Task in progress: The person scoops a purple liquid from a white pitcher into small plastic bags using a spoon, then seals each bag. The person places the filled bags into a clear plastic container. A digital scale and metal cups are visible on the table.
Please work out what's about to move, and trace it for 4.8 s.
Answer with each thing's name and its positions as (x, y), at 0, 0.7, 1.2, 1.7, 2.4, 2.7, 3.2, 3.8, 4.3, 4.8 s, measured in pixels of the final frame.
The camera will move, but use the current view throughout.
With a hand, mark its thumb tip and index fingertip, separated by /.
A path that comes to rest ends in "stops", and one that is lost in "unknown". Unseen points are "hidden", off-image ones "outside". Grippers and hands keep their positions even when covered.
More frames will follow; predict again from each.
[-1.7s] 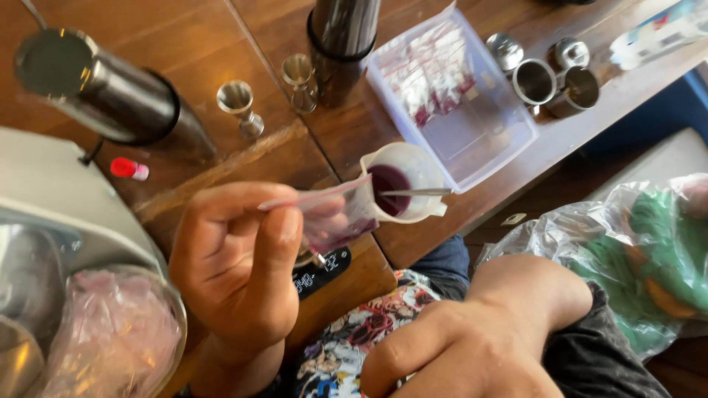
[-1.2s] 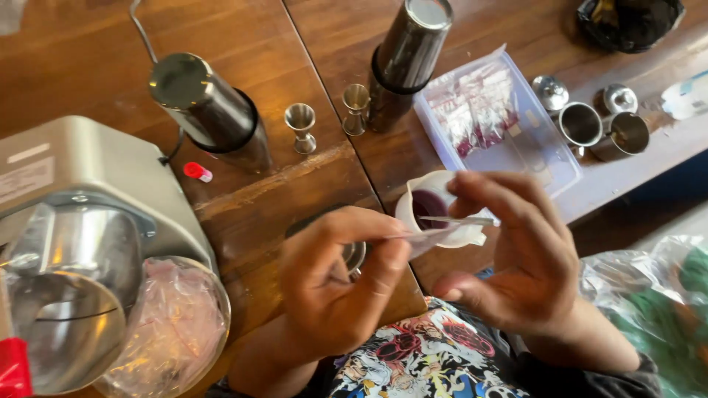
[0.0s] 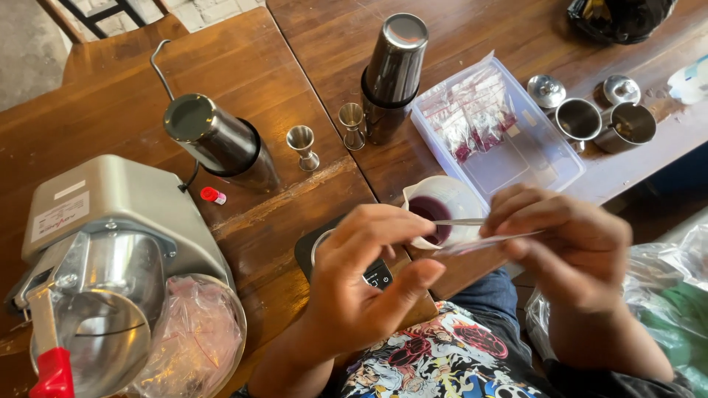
small zip bag with purple liquid: (478, 245) (514, 124) (499, 110) stops
metal spoon: (457, 222) (457, 222) (457, 222) (445, 222) (436, 226) (432, 228) (425, 231) (433, 243) (439, 243) (441, 238)
left hand: (431, 268)/(428, 237) (355, 235)/(350, 215) (433, 255)/(418, 227) (466, 274)/(459, 239) (459, 272)/(461, 259) (488, 356)/(496, 341) (463, 354)/(487, 340) (463, 342)/(470, 337) stops
right hand: (512, 245)/(507, 235) (524, 115)/(514, 115) (503, 99)/(498, 87) (458, 227)/(486, 226) (427, 227)/(422, 218) (434, 234)/(435, 236) (439, 233)/(436, 231) (444, 234)/(444, 234) (449, 236)/(450, 234) (455, 233)/(455, 229)

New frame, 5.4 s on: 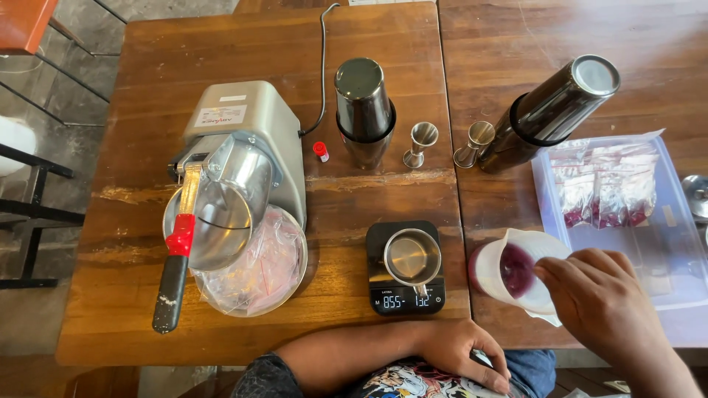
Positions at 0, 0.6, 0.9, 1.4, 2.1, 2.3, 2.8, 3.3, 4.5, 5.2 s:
metal spoon: (524, 269) (515, 264) (519, 277) (520, 275) (519, 255) (512, 275) (509, 268) (508, 263) (521, 264) (513, 267)
right hand: (541, 277)/(540, 271) (532, 274)/(530, 266) (535, 287)/(533, 280) (535, 283)/(533, 275) (532, 269)/(533, 264) (522, 283)/(518, 279) (523, 275)/(520, 273) (522, 269)/(524, 266) (533, 273)/(532, 270) (528, 277)/(523, 271)

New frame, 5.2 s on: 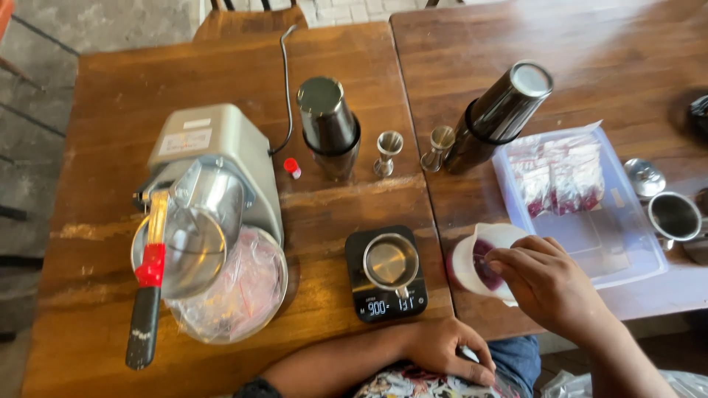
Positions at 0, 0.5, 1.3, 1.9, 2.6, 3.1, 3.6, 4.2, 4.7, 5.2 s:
metal spoon: (482, 260) (487, 258) (492, 257) (497, 258) (502, 278) (507, 273) (507, 292) (497, 288) (491, 279) (490, 277)
left hand: (489, 381)/(490, 376) outside (343, 241)/(351, 222) (368, 213)/(377, 212) (370, 210)/(374, 224) (372, 214)/(370, 229) (380, 218)/(378, 222) (369, 209)/(389, 220) (369, 212)/(387, 222) (374, 217)/(387, 216)
right hand: (497, 267)/(492, 262) (503, 266)/(499, 262) (506, 264)/(509, 265) (512, 263)/(511, 264) (516, 268)/(511, 275) (525, 253)/(516, 265) (527, 283)/(519, 286) (509, 286)/(500, 282) (508, 279)/(498, 276) (503, 282)/(500, 272)

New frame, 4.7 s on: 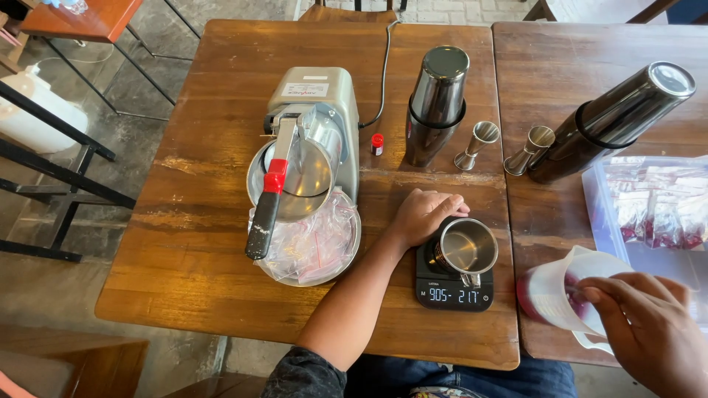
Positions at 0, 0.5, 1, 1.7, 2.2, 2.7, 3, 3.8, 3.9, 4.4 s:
metal spoon: (573, 291) (573, 288) (571, 284) (581, 311) (577, 306) (577, 304) (570, 293) (579, 290) (575, 283) (571, 287)
right hand: (596, 294)/(581, 290) (590, 294)/(585, 285) (586, 297)/(581, 284) (595, 308)/(585, 310) (594, 304)/(584, 310) (590, 307)/(584, 304) (589, 303)/(574, 298) (596, 299)/(593, 292) (592, 299)/(585, 288) (589, 301)/(582, 291)

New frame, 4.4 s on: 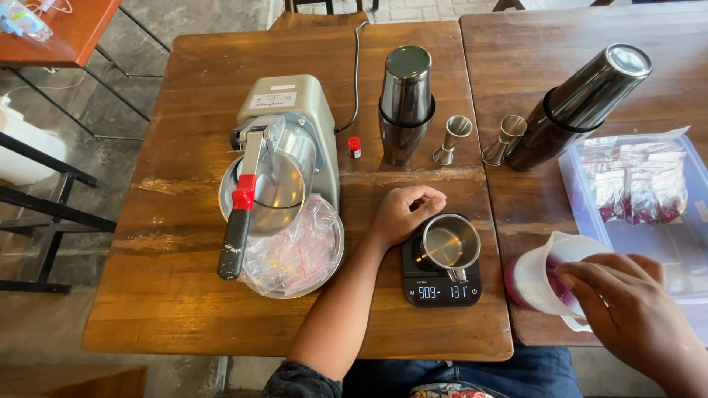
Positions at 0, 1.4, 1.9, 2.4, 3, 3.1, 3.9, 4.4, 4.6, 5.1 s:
metal spoon: (554, 272) (558, 266) (558, 268) (557, 266) (557, 265) (554, 274) (566, 282) (566, 276) (554, 268) (552, 269)
right hand: (573, 285)/(565, 275) (575, 275)/(571, 271) (574, 278)/(572, 274) (573, 280)/(571, 272) (570, 272)/(565, 272) (566, 277)/(558, 274) (577, 279)/(571, 285) (578, 286)/(570, 291) (563, 282)/(556, 271) (567, 278)/(554, 267)

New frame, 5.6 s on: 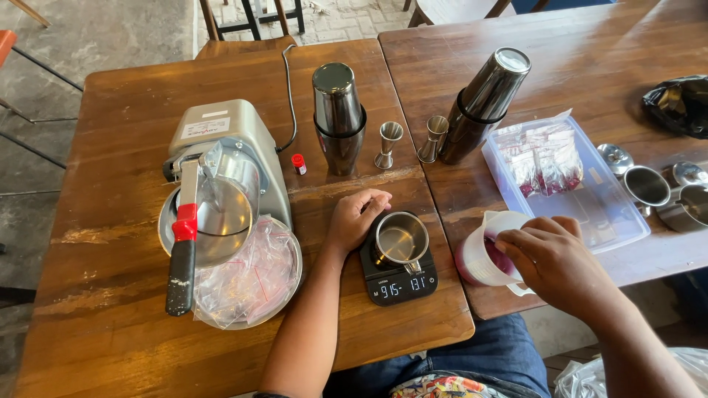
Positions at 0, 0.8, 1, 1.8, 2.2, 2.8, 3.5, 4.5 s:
metal spoon: (493, 242) (502, 263) (498, 243) (497, 258) (494, 255) (498, 259) (493, 238) (497, 248)
right hand: (504, 248)/(497, 244) (510, 262)/(508, 267) (512, 247)/(508, 248) (507, 258)/(498, 263) (507, 256)/(495, 255) (506, 260)/(504, 269) (506, 249)/(500, 245) (508, 252)/(505, 252)

